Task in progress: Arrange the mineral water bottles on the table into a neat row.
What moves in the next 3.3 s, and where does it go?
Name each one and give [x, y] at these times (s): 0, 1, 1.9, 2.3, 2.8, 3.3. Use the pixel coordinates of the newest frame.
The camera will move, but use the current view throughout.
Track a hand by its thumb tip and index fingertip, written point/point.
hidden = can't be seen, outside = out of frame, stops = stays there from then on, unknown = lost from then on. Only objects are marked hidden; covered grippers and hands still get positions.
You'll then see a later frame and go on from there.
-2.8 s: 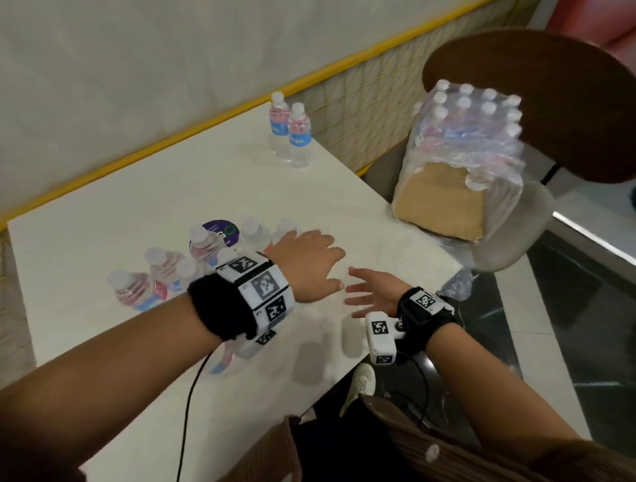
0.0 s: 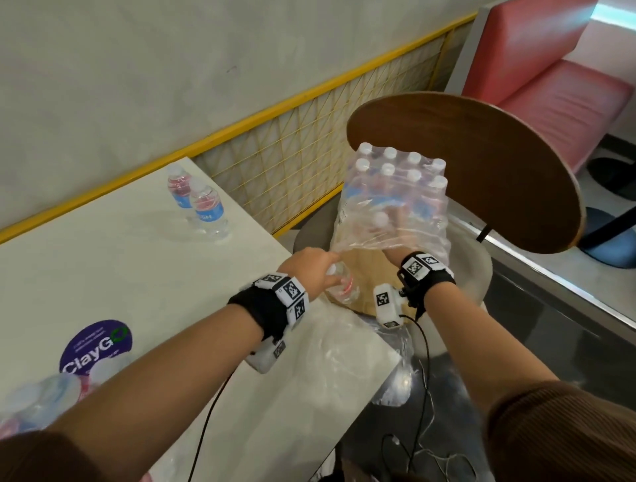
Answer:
small water bottle: [343, 284] hidden outside outside outside outside
small water bottle: [382, 232] [208, 467] outside outside outside outside
left hand: [345, 278]/[338, 259] [219, 427]/[218, 386] outside outside outside outside
right hand: [376, 236]/[378, 229] [240, 419]/[230, 405] outside/[175, 459] outside outside outside

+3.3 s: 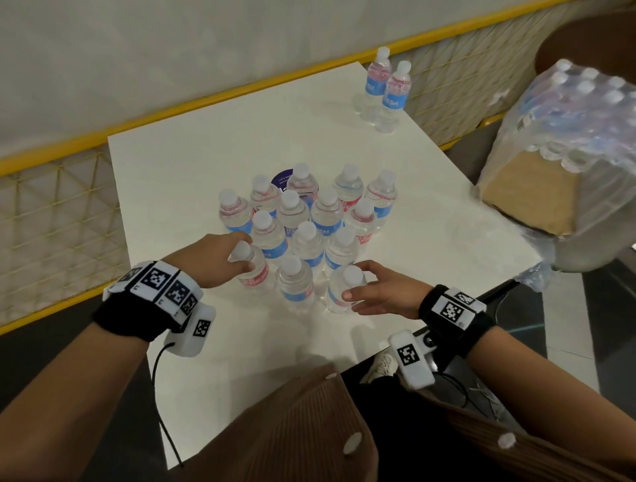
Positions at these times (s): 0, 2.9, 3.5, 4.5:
small water bottle: hidden outside outside [604, 123]
left hand: [253, 264]/[250, 241] [556, 161]/[569, 141] [562, 173]/[566, 152] [558, 167]/[560, 143]
right hand: [342, 299]/[345, 272] [558, 158]/[557, 165] [594, 159]/[597, 158] [560, 172]/[560, 163]

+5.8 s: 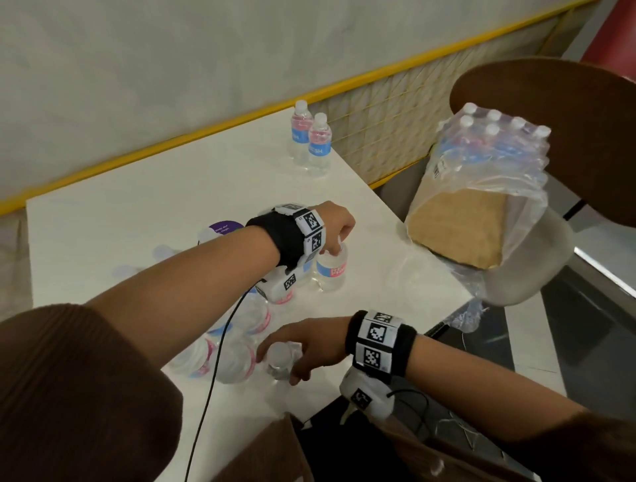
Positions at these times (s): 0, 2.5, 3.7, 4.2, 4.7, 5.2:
small water bottle: [331, 266] hidden [293, 246] stops
small water bottle: [281, 361] hidden hidden hidden hidden [263, 347]
small water bottle: [486, 147] [450, 199] [435, 212] [434, 212] [402, 208] [304, 216]
small water bottle: [460, 139] [460, 139] [471, 132] [469, 149] [444, 208] [358, 313]
left hand: [336, 247]/[339, 238] [459, 209]/[454, 180] [446, 219]/[441, 197] [446, 218]/[440, 196] [404, 211]/[397, 188] [309, 221]/[307, 197]
right hand: [294, 381]/[259, 359] [455, 191]/[454, 196] [467, 134]/[470, 136] [463, 172]/[476, 143] [441, 220]/[439, 200] [363, 325]/[341, 311]

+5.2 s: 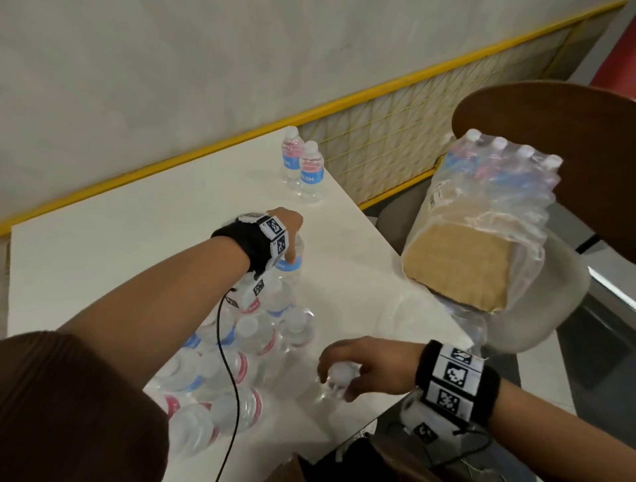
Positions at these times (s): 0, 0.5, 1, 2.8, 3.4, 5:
small water bottle: [289, 254] [267, 266] stops
small water bottle: [337, 383] [273, 391] hidden hidden hidden hidden
small water bottle: [491, 161] [491, 161] [491, 161] hidden [436, 249] [424, 254]
small water bottle: [517, 169] [517, 169] [517, 169] [517, 169] [517, 169] [493, 206]
clear plastic pack wrap with cardboard base: [482, 221] [482, 221] [482, 221] [490, 209] [488, 206] [481, 213]
left hand: [293, 262]/[292, 235] [277, 264]/[271, 254] [412, 265]/[409, 256] [458, 235]/[457, 214] [464, 247]/[456, 229] [454, 249]/[447, 226]
right hand: [344, 393]/[320, 374] [279, 412]/[254, 370] [372, 357]/[359, 328] [460, 222]/[456, 222] [487, 217]/[490, 208] [466, 252]/[468, 233]

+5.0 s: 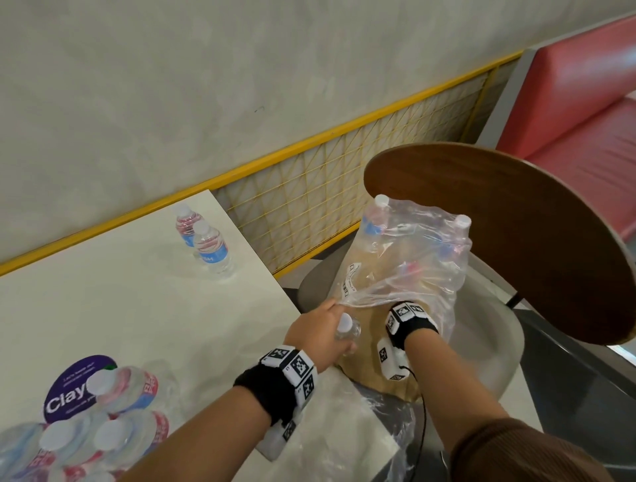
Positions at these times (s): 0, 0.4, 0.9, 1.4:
small water bottle: [346, 331] [348, 332] [344, 335] [289, 373]
small water bottle: [412, 270] [418, 273] [407, 283] [373, 373]
left hand: [357, 342]/[351, 311] [357, 343]/[350, 312] [355, 346]/[346, 318] [292, 364]/[295, 333]
right hand: [388, 326]/[393, 300] [399, 309]/[403, 290] [395, 338]/[397, 314] [365, 383]/[358, 373]

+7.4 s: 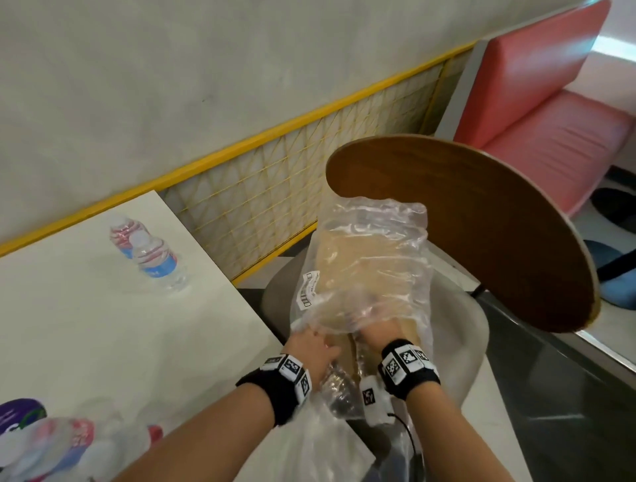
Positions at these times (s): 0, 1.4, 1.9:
small water bottle: [338, 386] [295, 398] [239, 409]
small water bottle: hidden [404, 341] [327, 460]
left hand: [321, 363]/[329, 352] [255, 409]/[284, 377] [222, 404]/[227, 397]
right hand: [358, 330]/[359, 331] [383, 351]/[401, 294] outside/[309, 437]

